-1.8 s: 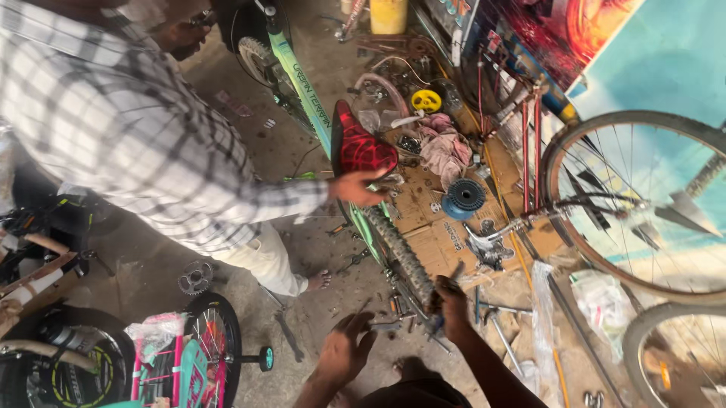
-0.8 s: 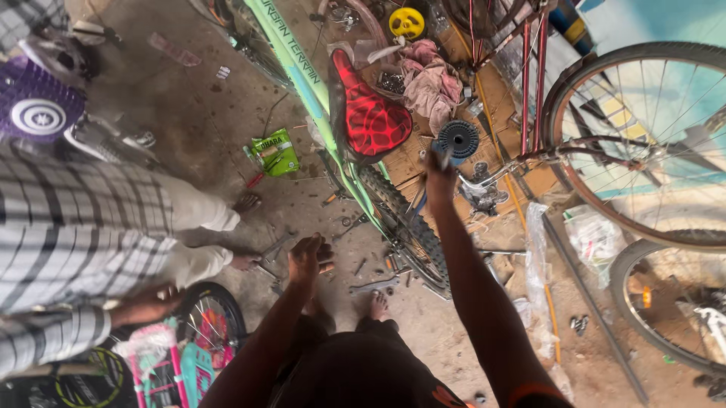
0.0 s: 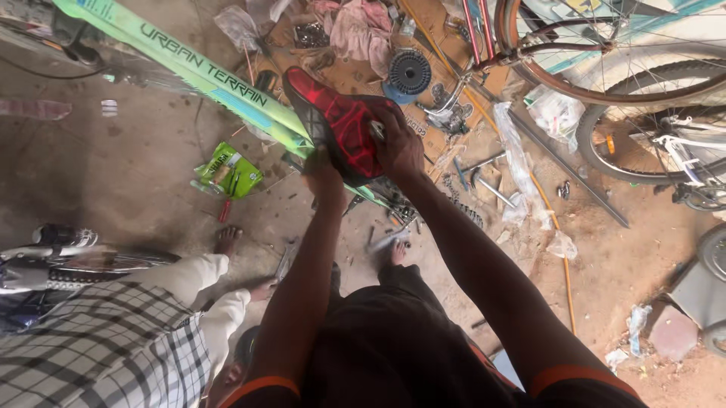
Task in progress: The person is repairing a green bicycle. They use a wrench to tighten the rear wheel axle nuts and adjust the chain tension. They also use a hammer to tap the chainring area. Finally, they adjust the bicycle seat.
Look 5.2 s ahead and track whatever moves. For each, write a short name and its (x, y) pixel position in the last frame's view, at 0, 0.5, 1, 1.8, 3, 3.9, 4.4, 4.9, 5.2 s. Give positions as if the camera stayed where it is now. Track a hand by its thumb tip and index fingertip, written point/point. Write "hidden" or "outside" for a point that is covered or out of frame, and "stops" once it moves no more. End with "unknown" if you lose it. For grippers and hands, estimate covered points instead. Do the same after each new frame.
green bicycle with red saddle: (284, 127) (295, 124) (286, 109) (294, 116) (306, 123) (281, 91) (322, 111) (317, 115) (330, 122)
blue-handled pliers: (379, 131) (385, 125) (397, 126) (400, 122) (337, 121) (336, 132) (346, 137) (355, 142) (351, 141)
metal hex key: hidden hidden hidden hidden (405, 130) (401, 140) (386, 131) (372, 123) (370, 123)
left hand: (319, 136)/(324, 135) (287, 145)/(303, 148) (293, 156)/(313, 152) (327, 141)/(343, 131) (292, 129)/(298, 133) (269, 68)/(285, 62) (366, 110)/(365, 84) (349, 116)/(350, 98) (346, 117)/(346, 97)
right hand: (371, 131)/(376, 109) (369, 124)/(375, 107) (376, 100)/(378, 119) (379, 98)/(384, 121) (326, 131)/(318, 117) (323, 147)/(333, 101) (356, 109)/(352, 90) (362, 158)/(344, 151) (364, 166)/(352, 155)

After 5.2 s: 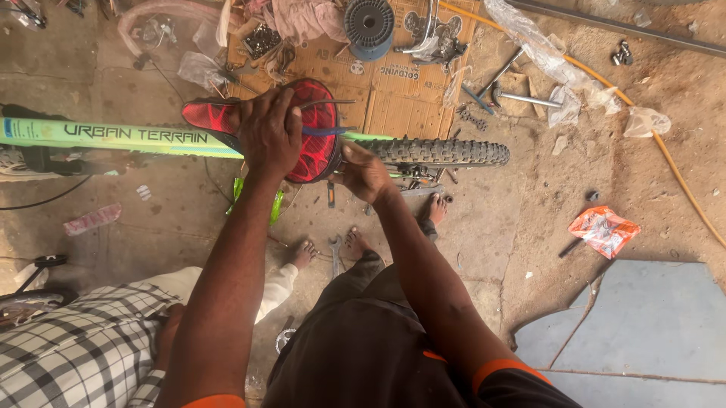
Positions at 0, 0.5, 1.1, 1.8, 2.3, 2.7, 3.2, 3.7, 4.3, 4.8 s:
blue-handled pliers: (315, 130) (311, 134) (313, 140) (316, 141) (318, 147) (318, 151) (319, 153) stops
metal hex key: (324, 102) (321, 104) (323, 109) (328, 111) (328, 117) (328, 119) (329, 121) (332, 125) stops
left hand: (296, 109)/(288, 89) (293, 110)/(286, 89) (293, 116)/(286, 96) (298, 118)/(293, 97) (299, 123)/(291, 102) (298, 126)/(291, 106) (300, 130)/(292, 107) (303, 133)/(296, 111) stops
right hand: (346, 147)/(332, 140) (354, 148)/(350, 151) (353, 142)/(341, 139) (352, 141)/(337, 125) (341, 137)/(330, 133) (344, 138)/(333, 129) (350, 128)/(328, 124) (350, 123)/(333, 125) (341, 118)/(323, 117) (349, 126)/(330, 122)

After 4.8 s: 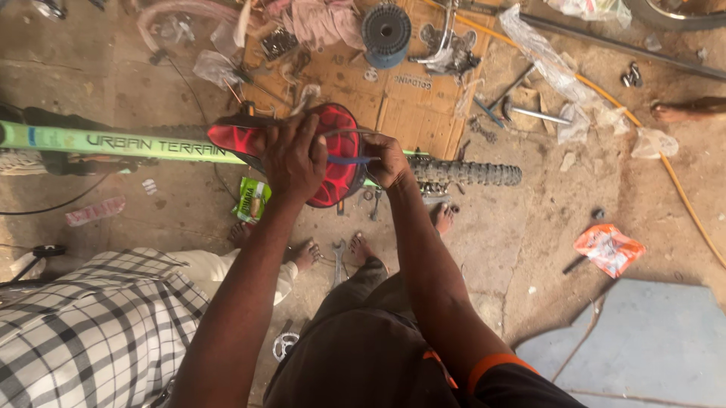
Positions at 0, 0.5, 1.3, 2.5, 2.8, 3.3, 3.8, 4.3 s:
green bicycle with red saddle: (229, 152) (231, 152) (234, 152) (225, 145) (249, 149) (262, 151) (274, 147) (282, 154)
blue-handled pliers: (337, 160) (337, 158) (340, 158) (314, 140) stops
left hand: (321, 137)/(313, 114) (320, 137)/(313, 114) (323, 136)/(316, 113) (273, 170)/(276, 164) (264, 153)/(273, 145) (275, 150)/(288, 132) (285, 114)/(286, 105) (299, 147)/(314, 155)
right hand: (363, 131)/(345, 126) (362, 137)/(347, 128) (371, 145)/(358, 141) (301, 97)/(301, 95) (284, 120)/(282, 126) (289, 100)/(303, 107) (304, 141)/(285, 93) (287, 128)/(281, 100)

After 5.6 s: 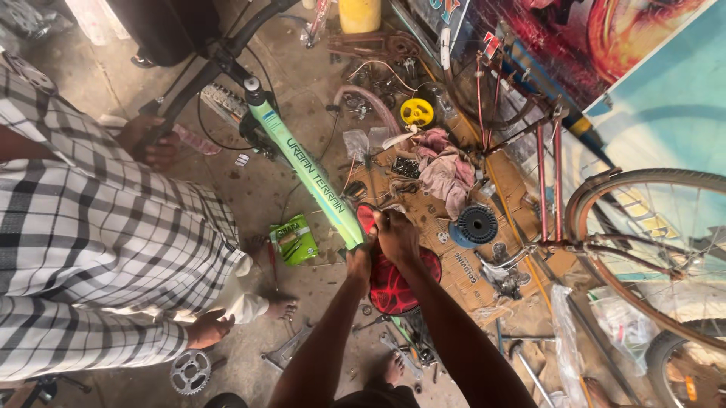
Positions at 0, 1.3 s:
left hand: (371, 228)/(365, 233) (400, 227)/(408, 228)
right hand: (374, 215)/(376, 211) (407, 221)/(413, 223)

